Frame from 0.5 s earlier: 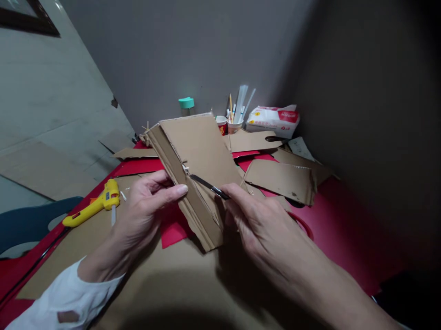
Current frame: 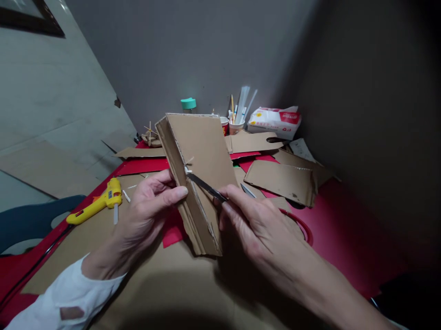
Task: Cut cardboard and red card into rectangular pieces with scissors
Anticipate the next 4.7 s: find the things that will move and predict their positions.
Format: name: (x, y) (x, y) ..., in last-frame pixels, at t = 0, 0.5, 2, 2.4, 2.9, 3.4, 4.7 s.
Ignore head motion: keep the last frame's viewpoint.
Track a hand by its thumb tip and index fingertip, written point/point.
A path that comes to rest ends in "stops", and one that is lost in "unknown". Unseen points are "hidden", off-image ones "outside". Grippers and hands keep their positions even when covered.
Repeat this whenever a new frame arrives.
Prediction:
cardboard sheet with one red face: (196, 179) hidden (204, 195) (227, 138) (234, 247) (237, 264) (226, 178)
slim metal utility knife: (214, 192) (214, 203) (264, 213) hidden (321, 62) (273, 84) (278, 144)
right hand: (226, 206)/(220, 220) (233, 235)/(216, 208) (268, 255)/(262, 214) unknown

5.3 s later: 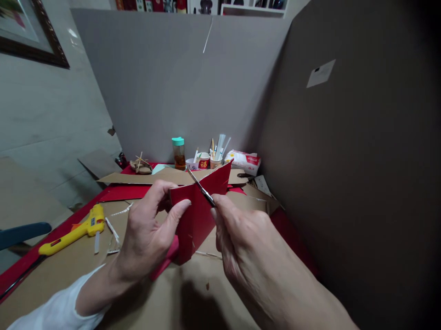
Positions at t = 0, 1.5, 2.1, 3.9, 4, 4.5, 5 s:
cardboard sheet with one red face: (198, 209) (199, 217) (195, 210) (174, 251) (175, 248) stops
slim metal utility knife: (207, 195) (210, 205) (218, 220) (265, 187) (264, 186) (261, 188) (255, 197)
left hand: (188, 201)/(184, 198) (185, 206)/(182, 208) (179, 197)/(174, 196) (183, 213)/(177, 208) (182, 214)/(178, 207) (179, 223)/(177, 207) (178, 220)/(176, 208)
right hand: (225, 241)/(211, 229) (217, 233)/(212, 242) (227, 250)/(213, 251) (258, 190)/(257, 191) (258, 191)/(258, 189) (253, 190)/(253, 188) (247, 195)/(245, 193)

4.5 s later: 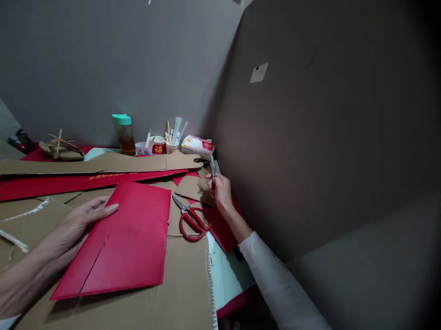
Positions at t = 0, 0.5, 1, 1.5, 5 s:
cardboard sheet with one red face: (124, 240) (125, 238) (124, 238) (125, 239) (137, 234)
slim metal utility knife: (213, 171) (208, 179) (204, 179) (208, 184) (178, 184)
left hand: (125, 213)/(122, 197) (124, 211)/(122, 198) (126, 209)/(120, 199) (127, 210)/(120, 199) (119, 220)/(112, 218)
right hand: (206, 173)/(206, 172) (201, 178)/(199, 177) (201, 182)/(199, 181) (203, 183)/(201, 181) (185, 194)/(188, 187)

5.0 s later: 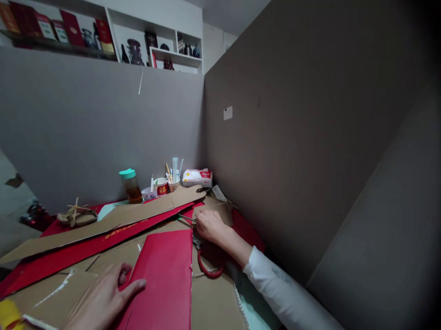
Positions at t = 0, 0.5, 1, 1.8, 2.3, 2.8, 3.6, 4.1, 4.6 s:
cardboard sheet with one red face: (160, 284) (159, 289) (157, 294) (153, 299) (146, 300) (168, 258) (152, 241) (82, 230) hidden
red-handled scissors: (207, 257) (207, 257) (199, 246) (208, 221) (214, 217) (225, 216) (210, 224) (196, 267) (191, 273)
right hand: (197, 227)/(198, 219) (214, 207)/(216, 200) (207, 254)/(200, 243) (202, 226)/(197, 216) (196, 222)/(200, 216) (213, 202)/(209, 208) (190, 229)/(197, 218) (174, 281)/(169, 272) (167, 300)/(175, 284)

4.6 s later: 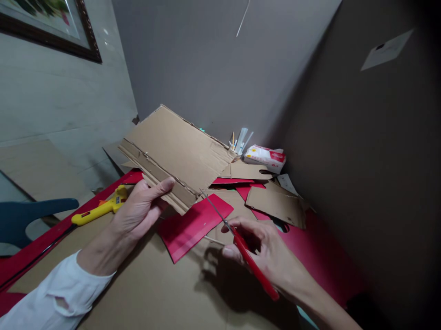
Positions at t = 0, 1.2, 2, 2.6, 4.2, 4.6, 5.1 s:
cardboard sheet with one red face: hidden (197, 175) (196, 176) (200, 174) hidden (203, 189) (192, 188)
red-handled scissors: (241, 245) (245, 255) (244, 253) (243, 259) (241, 260) (242, 261) (244, 256)
right hand: (219, 252)/(227, 244) (217, 258)/(228, 258) (222, 248)/(248, 266) (214, 257)/(233, 267) (206, 256)/(234, 269) (207, 253)/(241, 272) (213, 257)/(233, 280)

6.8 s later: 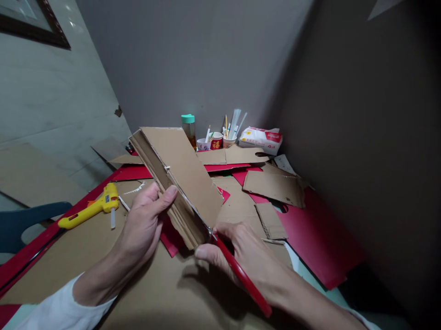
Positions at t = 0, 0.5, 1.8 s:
cardboard sheet with one red face: (178, 183) (177, 185) (193, 175)
left hand: (181, 185)/(182, 183) (180, 186)/(183, 181) (194, 198)/(200, 189)
right hand: (193, 254)/(223, 262) (193, 254)/(221, 237) (194, 242)/(219, 237)

